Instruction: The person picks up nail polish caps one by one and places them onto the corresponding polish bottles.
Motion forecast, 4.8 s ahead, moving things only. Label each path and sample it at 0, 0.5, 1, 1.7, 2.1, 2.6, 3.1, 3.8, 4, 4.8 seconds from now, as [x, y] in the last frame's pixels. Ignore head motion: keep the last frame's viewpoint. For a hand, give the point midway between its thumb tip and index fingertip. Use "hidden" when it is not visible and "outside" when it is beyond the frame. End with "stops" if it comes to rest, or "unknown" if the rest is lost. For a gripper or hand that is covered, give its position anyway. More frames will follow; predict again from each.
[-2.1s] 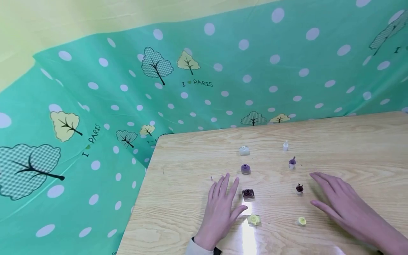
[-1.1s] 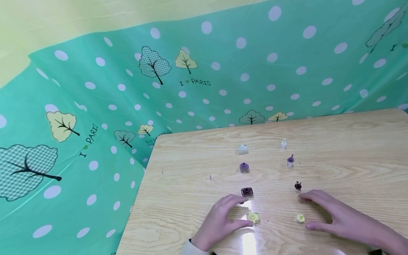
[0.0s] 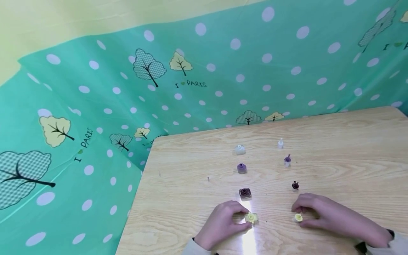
yellow nail polish bottle: [251, 219] [252, 219] [250, 217] [248, 212] [247, 208] [248, 203] [250, 201] [250, 206] stops
white cap with yellow brush: [298, 217] [298, 217] [297, 214] [297, 207] [295, 200] [288, 197] [282, 195] [275, 201] [273, 202] [267, 204]
left hand: [249, 223] [250, 224] [248, 221] [246, 216] [246, 212] [248, 206] [251, 204] [251, 210] [251, 210] [254, 210]
right hand: [295, 222] [296, 223] [294, 221] [296, 212] [294, 205] [287, 202] [279, 199] [273, 206] [271, 206] [264, 208]

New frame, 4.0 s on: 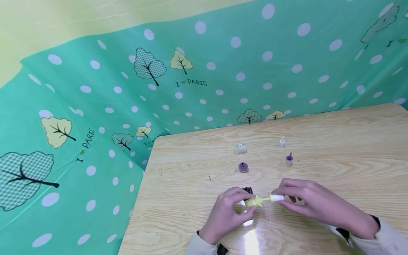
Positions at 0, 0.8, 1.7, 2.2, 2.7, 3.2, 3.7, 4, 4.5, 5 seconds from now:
white cap with yellow brush: [276, 198] [270, 200] [269, 201] [270, 200] [268, 200] stops
right hand: [274, 202] [268, 204] [269, 207] [267, 204] [271, 203] [270, 204] [266, 203] [267, 204] [268, 206] [264, 204]

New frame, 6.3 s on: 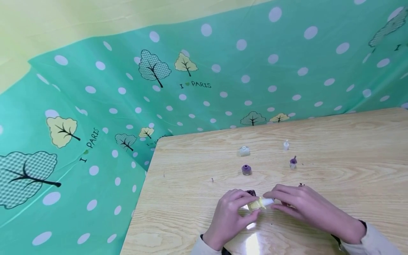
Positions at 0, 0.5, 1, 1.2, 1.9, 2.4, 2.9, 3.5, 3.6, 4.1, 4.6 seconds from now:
yellow nail polish bottle: [254, 205] [255, 205] [256, 205] [256, 204] [254, 203] [249, 201] [245, 203] [243, 207] [243, 208] [244, 211] [245, 212]
white cap with yellow brush: [268, 202] [268, 202] [268, 202] [268, 202] [267, 200] [259, 198] [251, 201] [246, 205] [246, 206] [246, 209] [244, 209]
left hand: [258, 207] [258, 208] [260, 207] [259, 206] [258, 205] [251, 204] [244, 206] [241, 210] [241, 211] [242, 214] [242, 215]
right hand: [267, 205] [267, 206] [269, 206] [268, 205] [266, 203] [268, 201] [275, 200] [282, 204] [282, 204] [285, 209] [286, 213]

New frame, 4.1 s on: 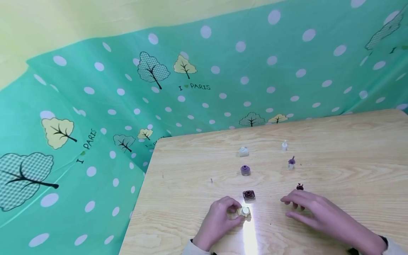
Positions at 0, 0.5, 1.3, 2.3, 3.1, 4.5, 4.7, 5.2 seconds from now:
left hand: [241, 215] [241, 216] [234, 209] [237, 197] [243, 194] [248, 196] stops
right hand: [284, 211] [285, 214] [288, 205] [300, 190] [299, 190] [296, 192] stops

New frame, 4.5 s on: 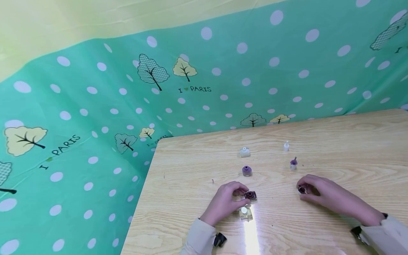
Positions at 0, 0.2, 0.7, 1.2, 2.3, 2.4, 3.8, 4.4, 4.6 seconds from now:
dark red nail polish bottle: [251, 196] [251, 196] [250, 196] [246, 194] [244, 190] [244, 190] [248, 191] [250, 193] [251, 194]
white cap with dark red brush: [302, 190] [302, 190] [300, 190] [300, 188] [296, 185] [295, 186] [282, 186] [275, 186] [274, 187]
left hand: [248, 198] [249, 199] [248, 199] [244, 198] [242, 192] [242, 192] [248, 194] [251, 196] [252, 197]
right hand: [297, 195] [297, 196] [297, 196] [295, 195] [294, 190] [293, 191] [279, 191] [272, 192] [271, 192]

